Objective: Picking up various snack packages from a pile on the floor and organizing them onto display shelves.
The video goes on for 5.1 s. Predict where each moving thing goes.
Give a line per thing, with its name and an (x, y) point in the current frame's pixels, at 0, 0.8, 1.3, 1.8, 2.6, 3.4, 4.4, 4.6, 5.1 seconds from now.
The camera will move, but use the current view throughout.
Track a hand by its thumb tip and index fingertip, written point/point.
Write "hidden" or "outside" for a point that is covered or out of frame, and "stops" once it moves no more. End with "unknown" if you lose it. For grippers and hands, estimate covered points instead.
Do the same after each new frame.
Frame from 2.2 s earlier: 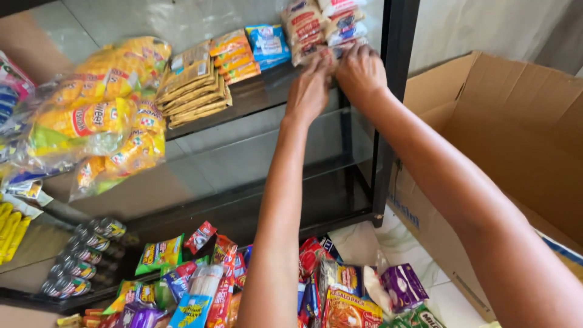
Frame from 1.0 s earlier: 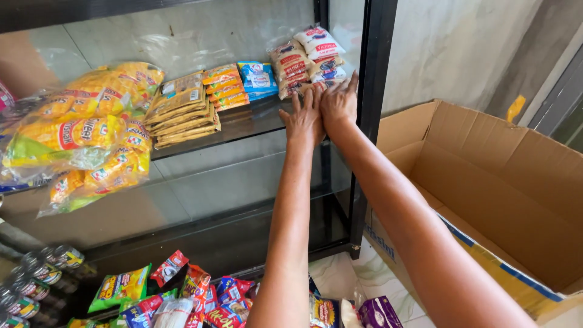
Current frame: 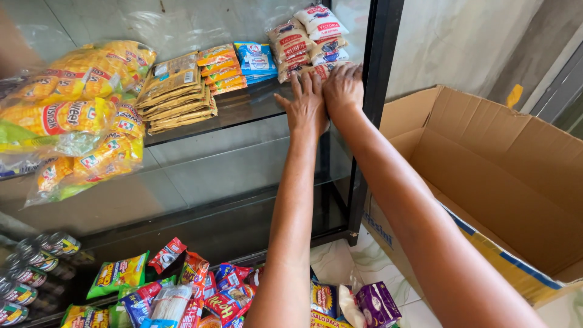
brown sugar bag: (322, 72) (344, 89) stops
white sugar bag with red label: (350, 306) (350, 306) (350, 306) (350, 306) (349, 279) (352, 296) (392, 190) (364, 122) (323, 17)
left hand: (317, 100)/(313, 71) (339, 148)/(333, 108) (363, 271)/(361, 232) (357, 310)/(351, 276) (359, 322)/(357, 314) (341, 305)/(334, 296) (324, 174)/(323, 141) (313, 133)/(307, 95) (315, 77)/(302, 34)
right hand: (327, 77)/(341, 62) (341, 123)/(340, 98) (367, 248)/(365, 229) (355, 287)/(354, 268) (349, 296)/(352, 284) (366, 281)/(366, 278) (368, 164)/(362, 137) (364, 124)/(351, 84) (346, 59)/(337, 14)

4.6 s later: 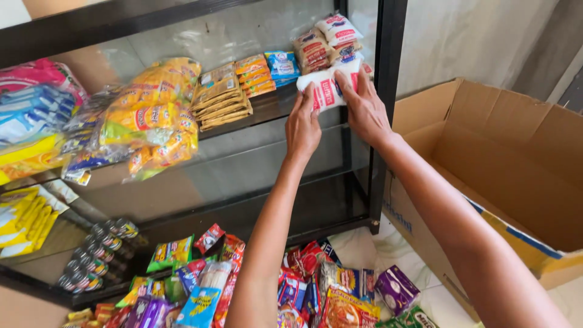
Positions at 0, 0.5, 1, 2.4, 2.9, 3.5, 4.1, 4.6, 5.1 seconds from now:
white sugar bag with red label: (330, 87) (305, 21) (290, 31) (299, 32) hidden hidden hidden hidden hidden
red sachet strip: (351, 323) (351, 323) (351, 323) (351, 323) (351, 323) (351, 323) (351, 323) (335, 314) (318, 304)
left hand: (315, 110)/(309, 81) (318, 68)/(306, 37) (324, 67)/(317, 51) (344, 79)/(314, 43) unknown
right hand: (351, 100)/(338, 71) (341, 53)/(332, 21) (328, 50)/(333, 37) (336, 58)/(347, 46) unknown

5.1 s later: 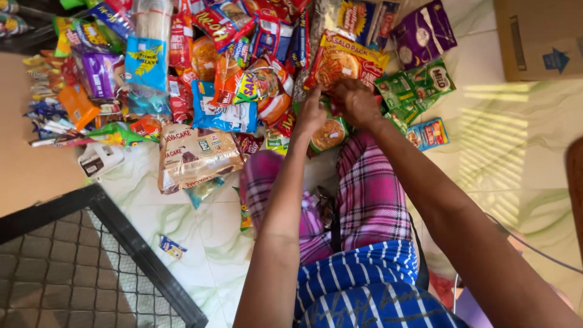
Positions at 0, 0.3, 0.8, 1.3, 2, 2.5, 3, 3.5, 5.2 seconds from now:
strip of yellow-green Knorr sachets: (277, 141) (277, 141) (277, 141) (277, 141) (277, 141) (277, 141) (277, 141) (288, 144) outside
red sachet strip: (337, 98) (357, 81) (358, 89) stops
green instant noodle packet: (328, 130) (328, 130) (326, 130) (342, 110) stops
green and red sardine can: hidden hidden hidden (245, 196) hidden hidden (179, 180) (201, 162) (201, 162)
dark-labeled sardine can: hidden (328, 198) (328, 198) (328, 198) (316, 205) (293, 172) (330, 76) (344, 47) hidden
red-labeled sardine can: hidden (313, 181) (313, 181) (313, 181) (296, 188) (283, 152) (329, 53) outside outside
left hand: (320, 108)/(320, 85) (311, 112)/(312, 93) (295, 135)/(293, 119) (293, 170)/(286, 155) (277, 194)/(268, 184) (281, 187)/(272, 178) (311, 95)/(291, 84) (289, 141)/(280, 141) outside
right hand: (334, 109)/(332, 95) (356, 70)/(363, 61) (308, 139)/(304, 129) (297, 174)/(291, 159) (314, 207)/(295, 196) (300, 186)/(282, 157) (324, 95)/(329, 51) (294, 131)/(296, 113) outside

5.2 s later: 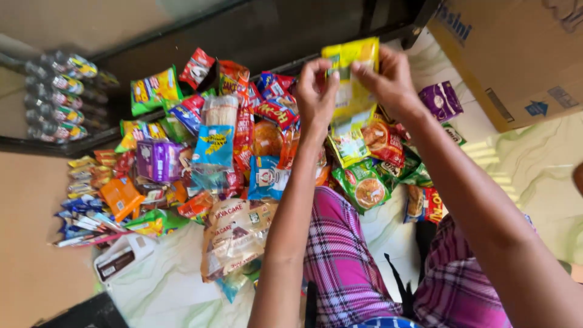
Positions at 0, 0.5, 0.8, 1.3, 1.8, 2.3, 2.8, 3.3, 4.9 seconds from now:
strip of yellow-green Knorr sachets: (351, 87) (338, 64) (343, 81) (371, 68) (351, 60) (361, 59) (345, 72) (362, 65) (349, 58)
left hand: (336, 75)/(327, 65) (312, 27)/(314, 42) (328, 15)/(323, 14) outside/(350, 10) (322, 7)/(326, 18) (357, 26)/outside (330, 23)/outside (356, 23)/(334, 8) (310, 19)/(312, 28)
right hand: (351, 68)/(348, 61) (356, 8)/(368, 13) (351, 26)/(348, 22) outside/(386, 11) outside/(361, 16) outside (339, 26)/(343, 5) unknown

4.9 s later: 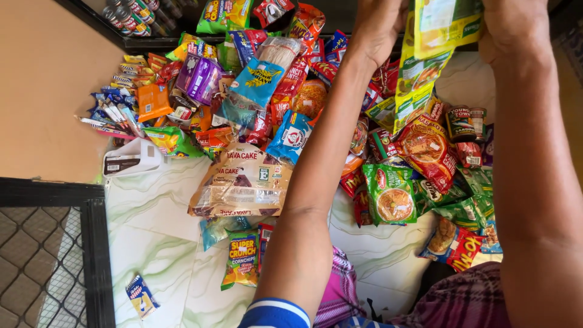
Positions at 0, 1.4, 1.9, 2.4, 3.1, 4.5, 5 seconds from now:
strip of yellow-green Knorr sachets: (435, 41) (428, 58) hidden hidden (443, 25) (459, 10) (468, 4)
left hand: outside/(411, 1) (439, 1)/(423, 21) unknown

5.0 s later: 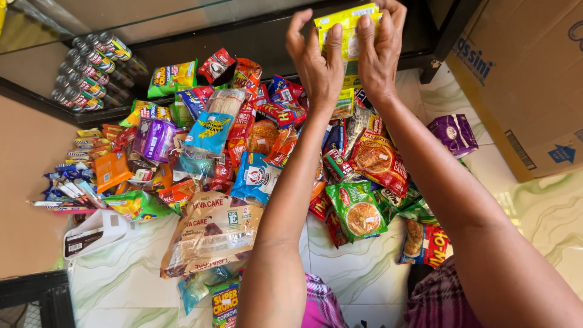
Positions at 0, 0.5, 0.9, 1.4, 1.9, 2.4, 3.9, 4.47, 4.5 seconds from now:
strip of yellow-green Knorr sachets: (349, 44) (348, 58) (369, 49) (350, 72) (346, 77) (351, 75) (353, 73) (364, 61) (367, 58)
left hand: (338, 27)/(324, 19) (335, 28)/(324, 31) (320, 58)/(336, 109) (328, 51)/(347, 61) (343, 64)/(335, 65) (342, 58)/(327, 55) (338, 58)/(333, 65) (308, 53)/(303, 62) (309, 56)/(310, 70)
right hand: (366, 16)/(368, 14) (367, 16)/(374, 30) (402, 5)/(401, 23) (365, 39)/(378, 44) (358, 50)/(362, 66) (365, 48)/(371, 60) (370, 48)/(376, 55) (377, 39)/(386, 45) (379, 36)/(388, 42)

